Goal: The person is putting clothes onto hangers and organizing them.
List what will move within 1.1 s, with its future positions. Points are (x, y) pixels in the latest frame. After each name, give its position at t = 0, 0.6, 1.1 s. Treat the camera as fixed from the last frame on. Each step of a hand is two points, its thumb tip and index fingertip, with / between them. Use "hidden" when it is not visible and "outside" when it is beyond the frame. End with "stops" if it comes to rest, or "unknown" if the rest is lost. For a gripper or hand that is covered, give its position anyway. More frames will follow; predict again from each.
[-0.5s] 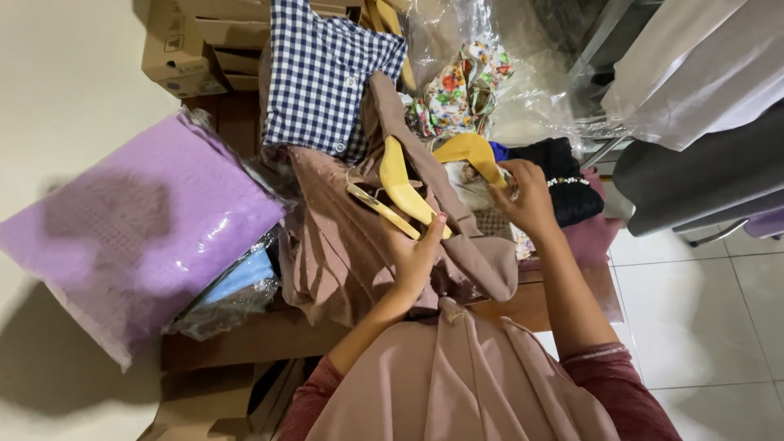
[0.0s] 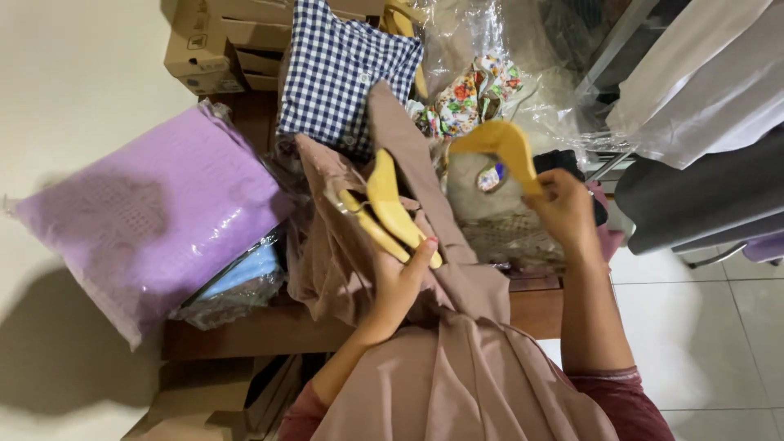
bunch of wooden hangers with pinkish-brown garments: (385, 211) (405, 181) (423, 190)
wooden hanger with beige patterned garment: (502, 140) (442, 160) (454, 167)
left hand: (430, 240)/(408, 223) (444, 202)/(416, 186) (471, 217)/(412, 188)
right hand: (527, 198)/(536, 184) (454, 228)/(465, 201) (446, 252)/(474, 210)

